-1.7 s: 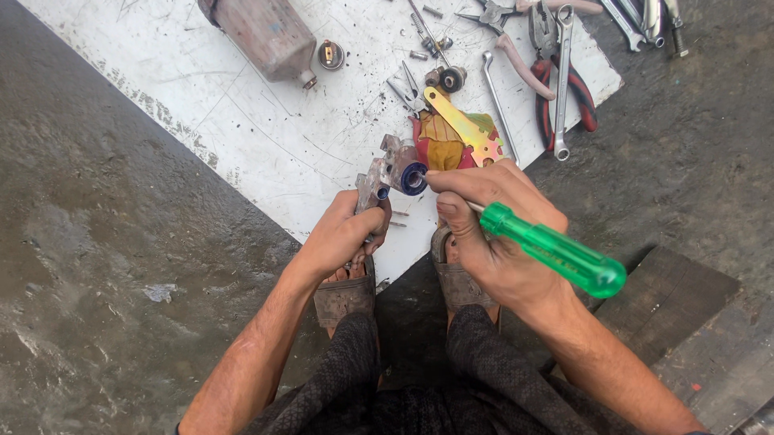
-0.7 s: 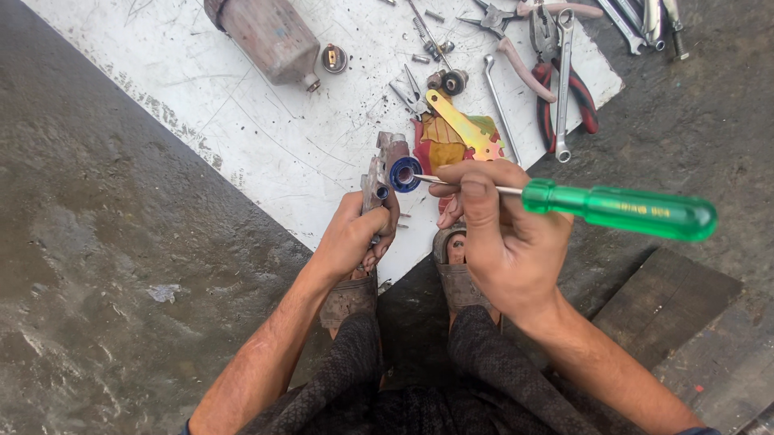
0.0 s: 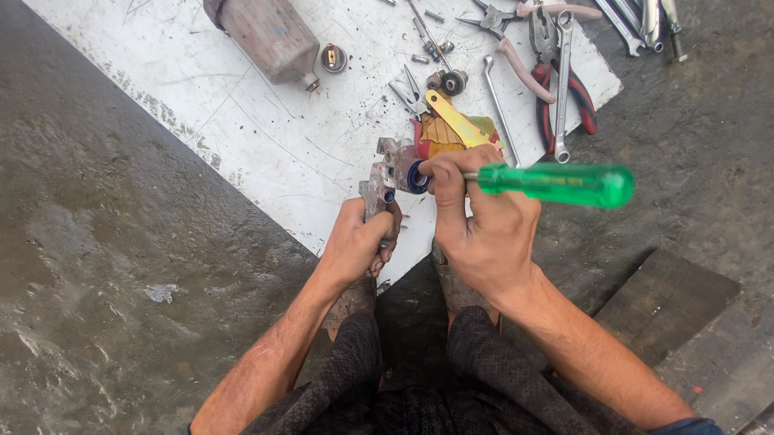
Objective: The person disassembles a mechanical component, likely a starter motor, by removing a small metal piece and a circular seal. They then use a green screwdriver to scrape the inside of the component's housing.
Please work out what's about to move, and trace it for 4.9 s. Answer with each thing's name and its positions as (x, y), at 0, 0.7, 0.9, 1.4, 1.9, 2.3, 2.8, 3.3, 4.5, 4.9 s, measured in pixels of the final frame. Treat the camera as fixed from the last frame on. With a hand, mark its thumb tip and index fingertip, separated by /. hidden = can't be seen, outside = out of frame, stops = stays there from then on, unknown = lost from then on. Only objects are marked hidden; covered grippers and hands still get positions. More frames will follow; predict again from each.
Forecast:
green-handled screwdriver: (514, 180) (564, 188) (602, 218) (498, 239) (607, 188) (608, 224) (589, 225) (583, 224) (594, 225) (575, 216)
metal spray gun body with blue ring: (387, 186) (387, 187) (383, 187) (388, 188) (390, 191) (388, 191) (396, 194) (396, 198) (314, 162) (317, 163)
left hand: (390, 228)/(387, 245) (398, 227)/(402, 233) (393, 228)/(399, 235) (395, 228)/(395, 242) (402, 235)/(404, 245) (399, 236)/(402, 243) (405, 245)/(406, 246) (409, 252)/(402, 251) (307, 181)/(305, 180) (312, 189)/(306, 185)
right hand: (445, 167)/(429, 169) (480, 172)/(453, 169) (502, 189)/(471, 177) (435, 198)/(423, 182) (507, 168)/(472, 168) (500, 196)/(472, 186) (486, 197)/(458, 185) (484, 195)/(458, 181) (509, 191)/(479, 175) (495, 189)/(467, 178)

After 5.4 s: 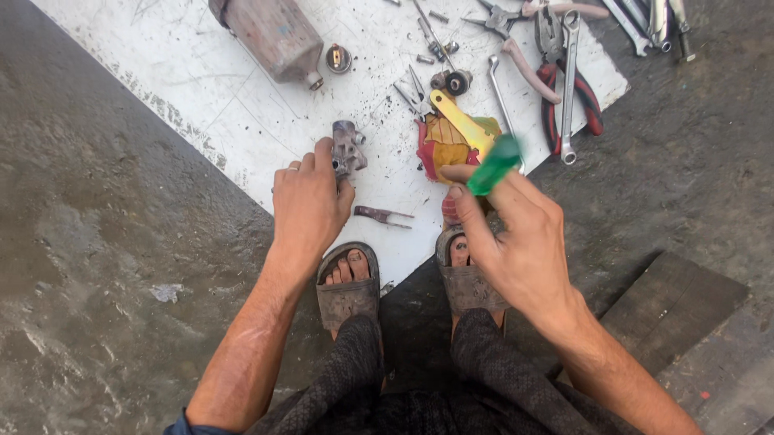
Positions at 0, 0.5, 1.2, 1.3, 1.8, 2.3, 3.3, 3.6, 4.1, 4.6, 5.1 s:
green-handled screwdriver: (489, 174) (563, 176) (590, 302) (583, 305) (581, 328) (569, 314) (501, 324) (544, 282) (541, 235) (556, 185) (538, 105)
metal spray gun body with blue ring: (342, 157) (382, 183) (381, 258) (378, 256) (375, 275) (373, 259) (388, 270) (404, 257) (399, 243) (398, 206) (381, 162)
left hand: (341, 183)/(327, 141) (391, 196)/(386, 192) (354, 211)/(388, 254) (349, 206)/(387, 256) (347, 222)/(386, 271) (351, 199)/(391, 267) (382, 213)/(400, 271) (395, 198)/(413, 255) (392, 175)/(418, 235) (401, 127)/(412, 201) (375, 79)/(407, 140)
right hand: (458, 191)/(449, 174) (522, 180)/(500, 170) (595, 316)/(546, 281) (591, 320)/(537, 285) (549, 322)/(519, 311) (553, 315)/(513, 290) (467, 337)/(440, 302) (523, 290)/(497, 256) (528, 236)/(500, 214) (521, 190)/(506, 163) (504, 109)/(490, 106)

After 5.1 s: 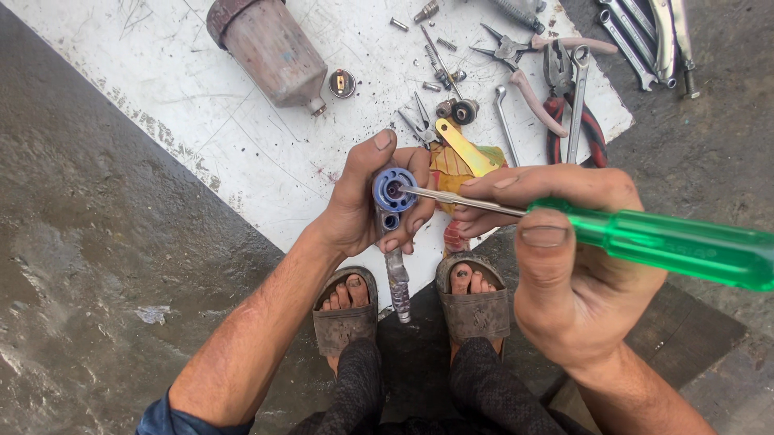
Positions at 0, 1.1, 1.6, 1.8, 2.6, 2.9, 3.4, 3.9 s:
green-handled screwdriver: (583, 226) (532, 248) (489, 280) (528, 257) (537, 261) (532, 263) (574, 192) (426, 195)
left hand: (388, 134)/(418, 193) (425, 134)/(426, 195) (420, 147)/(412, 211) (427, 153)/(414, 210) (415, 144)/(420, 216) (412, 149)/(406, 209) (392, 146)/(425, 190) (386, 149)/(443, 191)
right hand: (542, 217)/(518, 193) (492, 239)/(485, 218) (456, 267)/(444, 268) (488, 250)/(475, 255) (516, 255)/(490, 275) (503, 255)/(481, 276) (536, 182)/(508, 193) (443, 248)/(440, 217)

